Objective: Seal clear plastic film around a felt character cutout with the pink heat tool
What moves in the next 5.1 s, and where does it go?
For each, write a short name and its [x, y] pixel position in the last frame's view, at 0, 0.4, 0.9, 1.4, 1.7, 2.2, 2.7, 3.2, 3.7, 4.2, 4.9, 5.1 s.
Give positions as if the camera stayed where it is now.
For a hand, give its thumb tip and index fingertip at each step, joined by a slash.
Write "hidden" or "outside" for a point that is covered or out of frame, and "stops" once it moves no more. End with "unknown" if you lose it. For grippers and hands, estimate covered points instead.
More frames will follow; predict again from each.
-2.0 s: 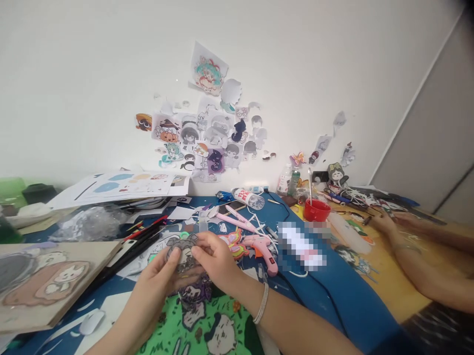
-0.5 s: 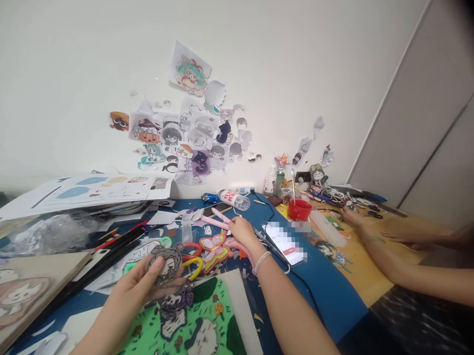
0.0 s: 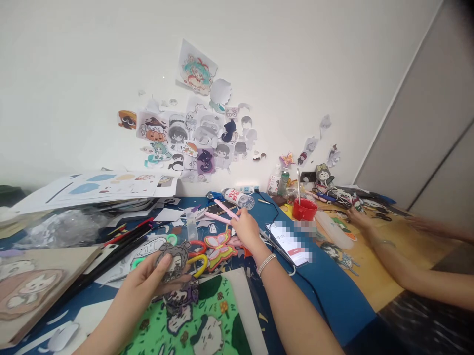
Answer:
gray felt character cutout in clear film: [174, 261] [175, 262] [176, 262] [176, 264] [177, 264] [173, 261] [172, 261] [191, 278] [173, 263] [175, 266] stops
pink heat sealing iron: [233, 219] [235, 218] [234, 219] [234, 219] [234, 219] [223, 216] [214, 220] [200, 233] [211, 225] [210, 225] [208, 227] [206, 227]
left hand: [179, 253]/[179, 248] [180, 254]/[181, 247] [180, 253]/[180, 250] [177, 254]/[175, 259] [180, 257]/[178, 258] [178, 256]/[177, 254] [175, 250]/[181, 248] [189, 268]/[202, 273] [177, 251]/[186, 250] [177, 249]/[186, 245] [177, 254]/[187, 251] [176, 255]/[188, 248]
right hand: [233, 219]/[237, 216] [233, 213]/[235, 214] [231, 215]/[232, 216] [229, 214]/[231, 214] [230, 212]/[231, 212] [210, 224]/[216, 210] [206, 229]/[215, 214] [190, 244]/[200, 227] [202, 230]/[207, 224] [201, 230]/[206, 224] [199, 233]/[204, 226] [197, 233]/[202, 226]

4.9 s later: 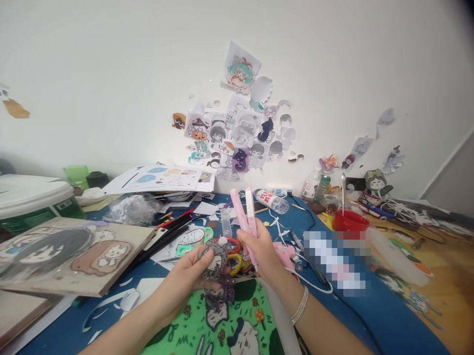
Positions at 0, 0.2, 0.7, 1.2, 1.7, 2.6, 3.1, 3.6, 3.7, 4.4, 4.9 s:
gray felt character cutout in clear film: [216, 260] [215, 262] [222, 268] [221, 269] [221, 267] [214, 255] [214, 253] [214, 254] [214, 255] [212, 254] [220, 261]
pink heat sealing iron: [248, 226] [247, 226] [244, 228] [247, 228] [249, 227] [241, 233] [241, 233] [241, 232] [240, 231] [260, 220] [245, 229]
left hand: [219, 248]/[226, 246] [218, 249]/[226, 243] [226, 260]/[227, 244] [220, 255]/[235, 261] [218, 252]/[233, 262] [215, 249]/[219, 245] [217, 249]/[221, 245] [214, 250]/[222, 245] [215, 250]/[221, 247] [215, 245]/[217, 240] [221, 257]/[227, 253]
right hand: [238, 231]/[241, 224] [237, 230]/[240, 224] [232, 238]/[238, 223] [234, 236]/[244, 225] [237, 233]/[246, 224] [233, 246]/[235, 234] [229, 242]/[233, 231] [231, 241]/[235, 231] [229, 244]/[234, 232] [250, 225]/[256, 220] [232, 239]/[238, 215]

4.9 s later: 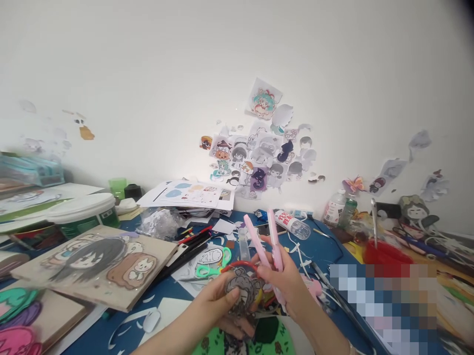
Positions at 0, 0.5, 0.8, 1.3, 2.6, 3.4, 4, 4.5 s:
gray felt character cutout in clear film: [244, 289] [250, 271] [236, 272] [213, 251] [236, 259] [235, 260] [235, 260] [238, 266]
pink heat sealing iron: [269, 255] [284, 251] [272, 256] [262, 264] hidden [260, 261] [259, 263] [264, 270]
left hand: [245, 285]/[250, 280] [245, 279]/[246, 271] [239, 268]/[240, 266] [220, 253]/[219, 254] [226, 261]/[231, 255] [227, 266]/[230, 266] [230, 269]/[231, 266] [233, 272]/[233, 275]
right hand: [257, 265]/[261, 238] [266, 251]/[277, 240] [255, 257]/[265, 244] [271, 255]/[255, 258] unknown

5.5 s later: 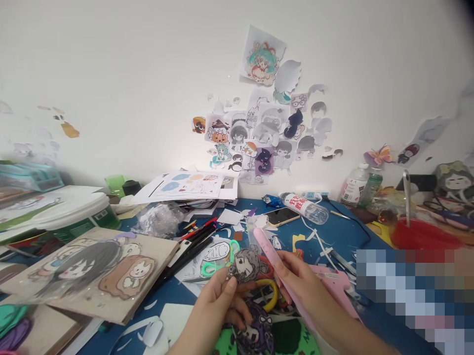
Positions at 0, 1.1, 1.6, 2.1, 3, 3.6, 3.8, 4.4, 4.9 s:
left hand: [243, 274]/[243, 274] [241, 281]/[251, 292] [241, 278]/[244, 281] [241, 276]/[245, 279] [243, 276]/[241, 282] [243, 276]/[244, 289] [242, 275]/[243, 286] [241, 276]/[241, 283] [242, 276]/[243, 276]
right hand: [273, 257]/[274, 274] [281, 256]/[283, 289] [274, 258]/[272, 272] [273, 259]/[269, 271] stops

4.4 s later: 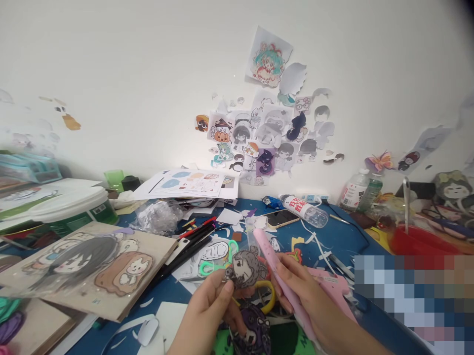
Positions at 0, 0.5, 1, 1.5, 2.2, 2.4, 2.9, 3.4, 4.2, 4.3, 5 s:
left hand: [241, 276]/[240, 284] [241, 277]/[242, 277] [241, 276]/[241, 289] [241, 276]/[243, 290] [242, 277]/[241, 287] [241, 276]/[241, 286] [245, 277]/[242, 289] [244, 276]/[245, 274] [243, 277]/[243, 278] stops
right hand: [272, 261]/[267, 270] [272, 262]/[268, 271] [271, 260]/[267, 271] [271, 260]/[271, 275] [271, 262]/[266, 271] [270, 261]/[267, 271] [270, 261]/[273, 276] stops

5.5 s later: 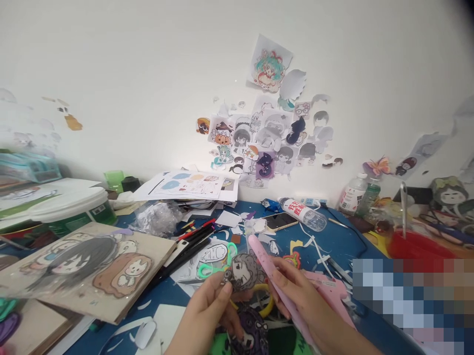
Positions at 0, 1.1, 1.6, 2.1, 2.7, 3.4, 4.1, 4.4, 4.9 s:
gray felt character cutout in clear film: [244, 271] [262, 243] stops
pink heat sealing iron: [278, 282] [292, 267] stops
white paper with line drawings: [204, 262] [213, 263] [208, 260] [211, 254] [208, 246] [173, 150] [194, 180] stops
left hand: [240, 278]/[241, 279] [213, 292]/[211, 257] [203, 295]/[198, 254] [196, 286]/[204, 259] [184, 255]/[193, 261] [148, 183]/[162, 168] [211, 224]/[211, 220] [218, 248]/[214, 244] [214, 244]/[208, 246]
right hand: [267, 267]/[271, 283] [286, 247]/[287, 274] [278, 260]/[269, 253] [286, 248]/[288, 278] [286, 249]/[285, 276] [288, 260]/[279, 256] [281, 250]/[282, 274] stops

